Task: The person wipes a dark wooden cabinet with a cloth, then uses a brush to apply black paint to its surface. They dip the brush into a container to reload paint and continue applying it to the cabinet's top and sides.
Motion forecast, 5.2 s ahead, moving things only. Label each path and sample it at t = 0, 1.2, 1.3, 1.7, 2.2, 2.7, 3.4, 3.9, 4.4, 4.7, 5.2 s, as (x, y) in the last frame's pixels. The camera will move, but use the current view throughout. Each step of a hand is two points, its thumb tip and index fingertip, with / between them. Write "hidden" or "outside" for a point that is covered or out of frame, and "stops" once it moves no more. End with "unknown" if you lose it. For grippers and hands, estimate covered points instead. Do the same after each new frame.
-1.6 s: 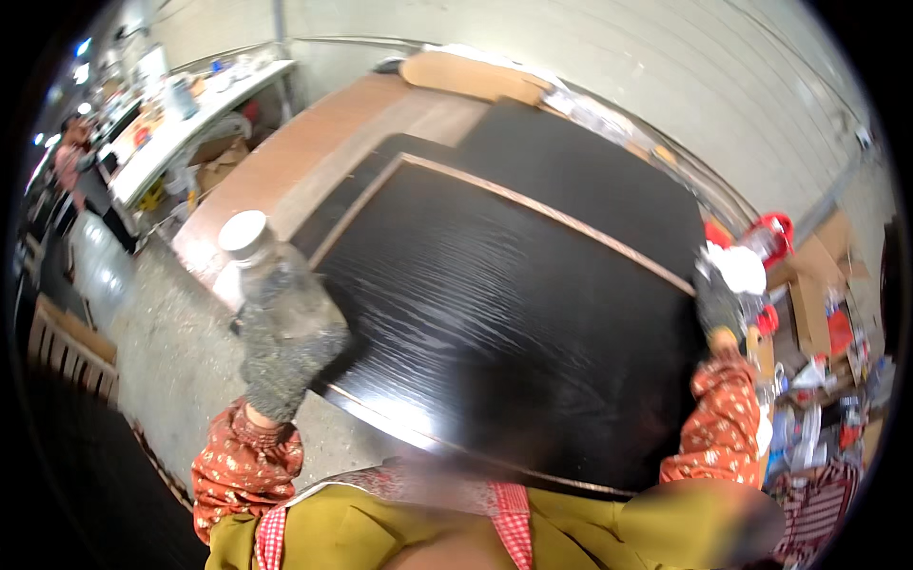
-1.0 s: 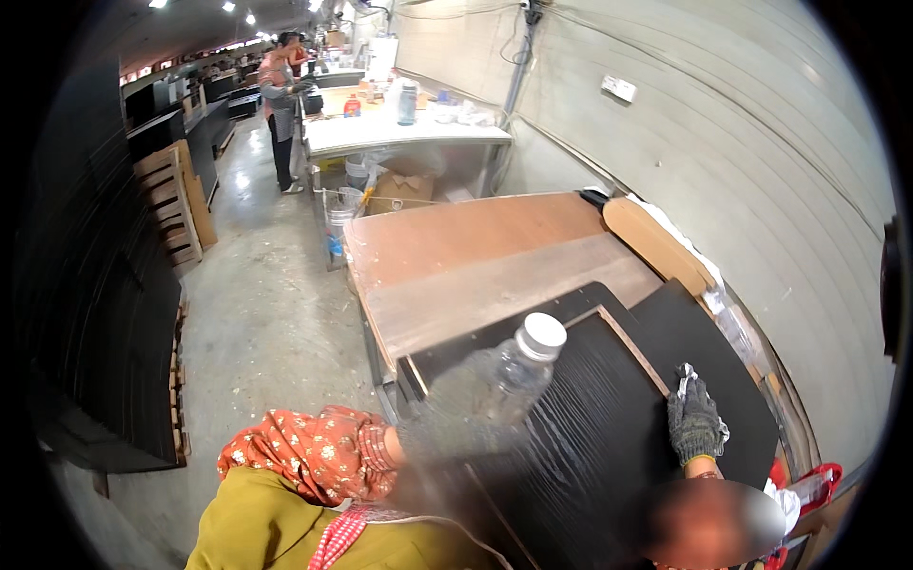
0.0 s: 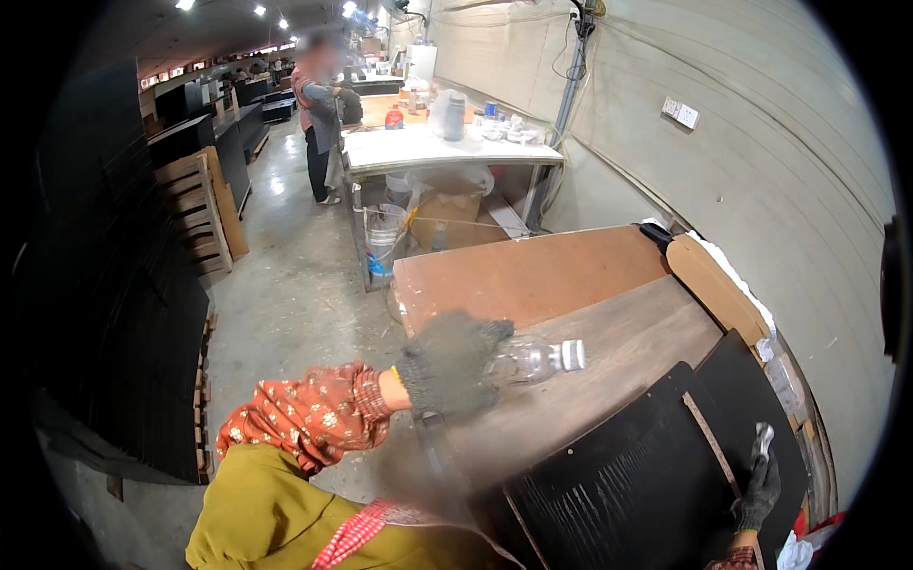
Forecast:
small clear bottle with white cap: (528, 359) (512, 329) (512, 329) (530, 340) stops
stained white wiping cloth: (763, 445) (777, 464) (791, 473) (762, 489) (781, 508) (667, 388) (585, 470) (585, 455) (578, 451) (666, 356) (622, 446)
left hand: (490, 383)/(503, 328) (523, 365)/(527, 332) (520, 367)/(528, 333) (520, 490)/(547, 464) (489, 515)/(503, 510) (496, 512)/(514, 509) (508, 502)/(519, 423) (505, 502)/(499, 435) (508, 508)/(520, 454) (494, 536)/(523, 515) (458, 438)/(456, 421)
right hand: (759, 459)/(765, 445) (809, 448)/(804, 433) (815, 462)/(814, 446) (764, 485)/(767, 482) (778, 506)/(782, 500) (627, 393)/(632, 372) (541, 491)/(542, 458) (541, 492)/(530, 444) (516, 502)/(508, 462) (662, 370)/(666, 353) (557, 444)/(561, 442)

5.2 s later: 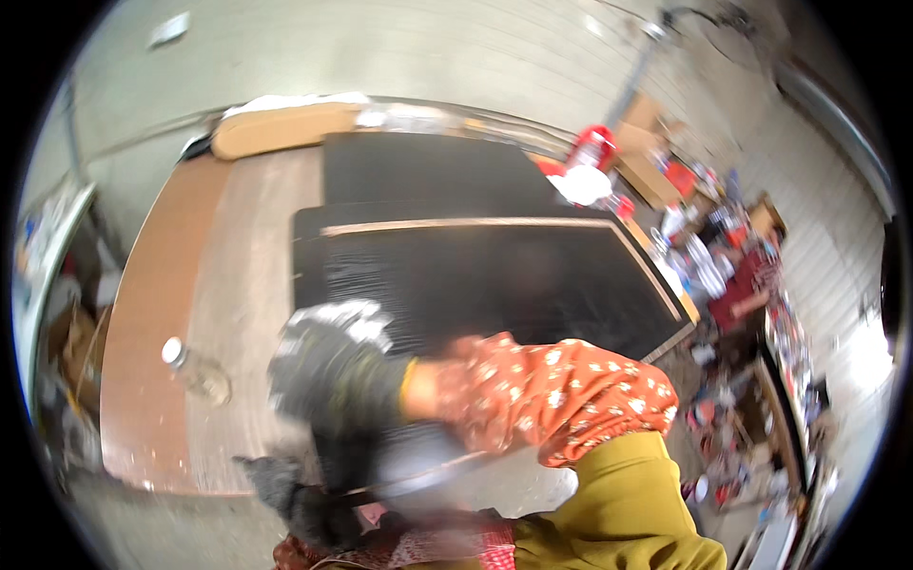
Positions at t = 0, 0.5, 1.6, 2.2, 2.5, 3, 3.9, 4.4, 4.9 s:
stained white wiping cloth: (340, 325) (501, 382) (623, 311) (582, 290) (345, 240) (620, 238) (572, 266) (486, 227) (630, 240)
left hand: (281, 489)/(263, 484) (346, 509)/(312, 495) (538, 385)/(520, 337) (574, 301)/(574, 278) (371, 256)/(337, 245) (632, 265)/(625, 249) (575, 306)/(563, 283) (500, 254)/(483, 231) (638, 275)/(631, 255)
right hand: (304, 404)/(303, 397) (529, 436)/(517, 423) (673, 302)/(660, 281) (651, 302)/(650, 278) (653, 302)/(652, 279) (667, 284)/(663, 274) (658, 294)/(651, 279) (662, 282)/(661, 265) (659, 282)/(656, 268)

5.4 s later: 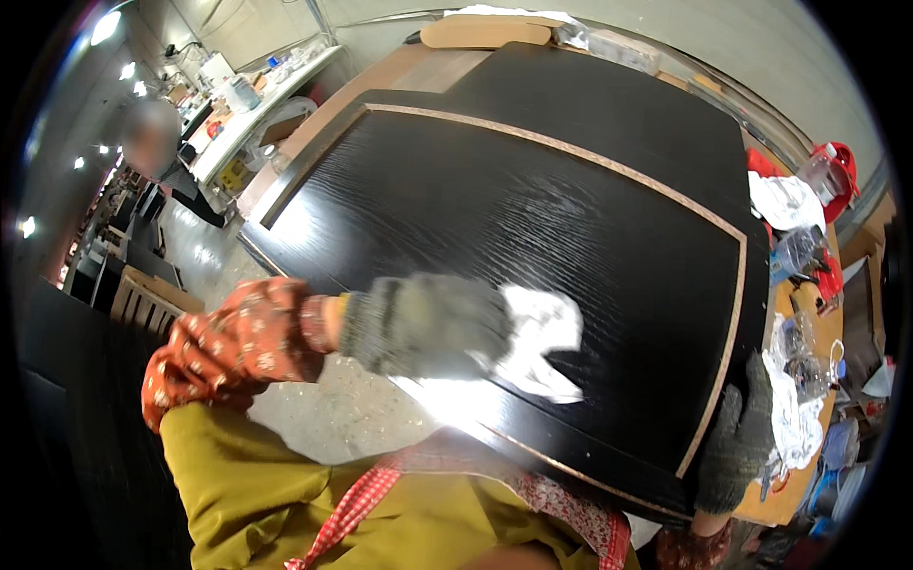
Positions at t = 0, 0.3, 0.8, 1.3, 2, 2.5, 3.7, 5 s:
stained white wiping cloth: (539, 339) (336, 193) (448, 110) (331, 145) (705, 191) (740, 333) stops
thin black scraper blade: hidden hidden hidden hidden (764, 484) (764, 484) (764, 484) (842, 384)
left hand: (457, 349)/(492, 328) (325, 220)/(329, 206) (429, 137)/(435, 118) (336, 165)/(339, 152) (728, 222)/(759, 208) (780, 337)/(805, 322) (762, 279)/(760, 240) (752, 275)/(764, 253)
right hand: (740, 396)/(757, 365) (744, 396)/(762, 370) (741, 394)/(757, 368) (735, 398)/(748, 372) (711, 505)/(731, 487) (667, 560)/(678, 551) (756, 514)/(763, 493) (859, 398)/(860, 391)

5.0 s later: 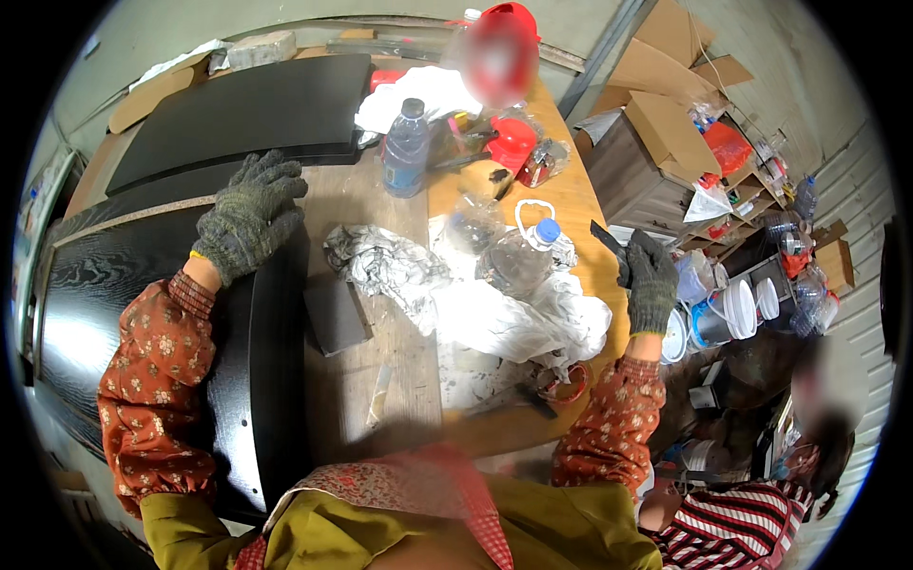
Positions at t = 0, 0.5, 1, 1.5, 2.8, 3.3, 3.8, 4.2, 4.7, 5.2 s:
thin black scraper blade: (611, 242) (538, 326) (519, 415) (527, 427) (528, 406) (524, 403) (537, 411) (527, 413) (525, 401) hidden
clear cut-bottle plastic cover: (475, 225) (475, 225) (453, 212) (435, 203) (465, 284) (466, 306) (421, 221) (459, 240) stops
small plastic cup of black paint: hidden hidden hidden (444, 214) (499, 316) (510, 338) (528, 365) (504, 370) (462, 352) (251, 237)
left hand: (288, 216)/(299, 184) (337, 230)/(343, 197) (468, 238)/(490, 198) (442, 223)/(472, 162) (471, 326)/(499, 227) (476, 355)/(490, 246) (438, 253)/(437, 165) (445, 260)/(501, 231) (444, 393)/(484, 312) (292, 273)/(279, 219)
right hand: (632, 247)/(632, 239) (531, 366)/(536, 339) (486, 388)/(487, 383) (485, 398)/(488, 386) (481, 365)/(515, 308) (481, 347)/(507, 300) (501, 373)/(508, 326) (481, 374)/(489, 336) (438, 370)/(443, 329) (411, 306)/(400, 278)

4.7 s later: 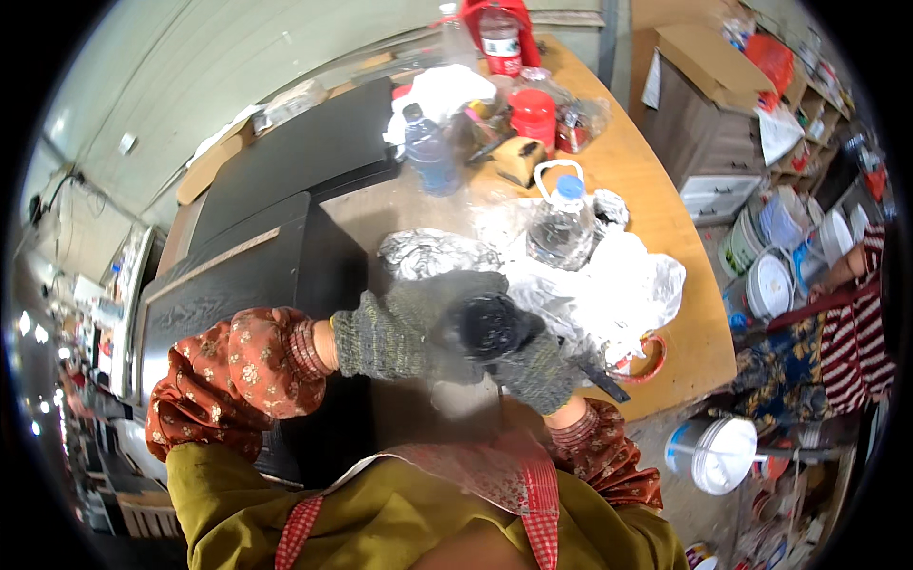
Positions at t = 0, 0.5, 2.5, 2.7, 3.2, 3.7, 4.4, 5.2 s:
thin black scraper blade: (601, 379) hidden (354, 233) (352, 244) (346, 256) (341, 239) (340, 223) (451, 209)
small plastic cup of black paint: (486, 326) (286, 257) (321, 241) (318, 237) (312, 233) (296, 229) (289, 243) (348, 284)
water bottle with blue label: (429, 151) (429, 151) (344, 193) (349, 170) (336, 136) (347, 154) (430, 156) (408, 167)
left hand: (468, 370)/(499, 282) (320, 278)/(305, 238) (336, 265)/(318, 230) (334, 262)/(323, 234) (330, 259)/(326, 244) (321, 260)/(316, 237) (316, 259)/(296, 235) (364, 307)/(349, 262)
right hand: (468, 348)/(469, 307) (455, 292)/(442, 268) (370, 193)/(313, 162) (341, 203)/(291, 181) (310, 194)/(283, 180) (321, 179)/(301, 139) (422, 138)/(430, 124) (403, 273)/(408, 239)

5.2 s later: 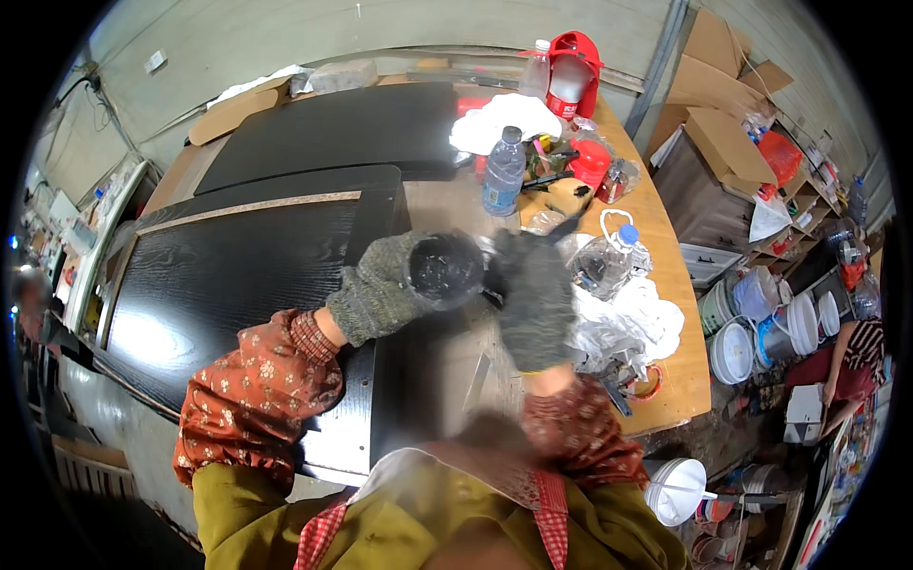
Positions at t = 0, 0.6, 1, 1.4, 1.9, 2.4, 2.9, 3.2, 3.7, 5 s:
thin black scraper blade: (564, 229) (465, 371) (325, 531) (247, 528) (226, 534) (226, 526) (230, 541) hidden hidden (213, 540)
small plastic cup of black paint: (445, 269) (385, 391) (300, 516) (249, 520) (243, 520) (240, 519) (245, 529) (246, 529) (244, 531) (231, 525)
left hand: (457, 295)/(450, 248) (393, 449)/(399, 378) (299, 547)/(289, 494) (258, 534)/(245, 507) (253, 533)/(237, 508) (249, 530)/(233, 508) (257, 539)/(240, 517) (259, 540)/(245, 519) (254, 540)/(240, 518) (239, 526)/(221, 513)
right hand: (503, 272)/(514, 243) (532, 392)/(507, 370) (361, 552)/(328, 533) (267, 550)/(257, 531) (234, 538)/(231, 532) (243, 543)/(235, 533) (239, 553)/(237, 543) (241, 558)/(242, 545) (240, 552)/(239, 540) (226, 553)/(225, 547)

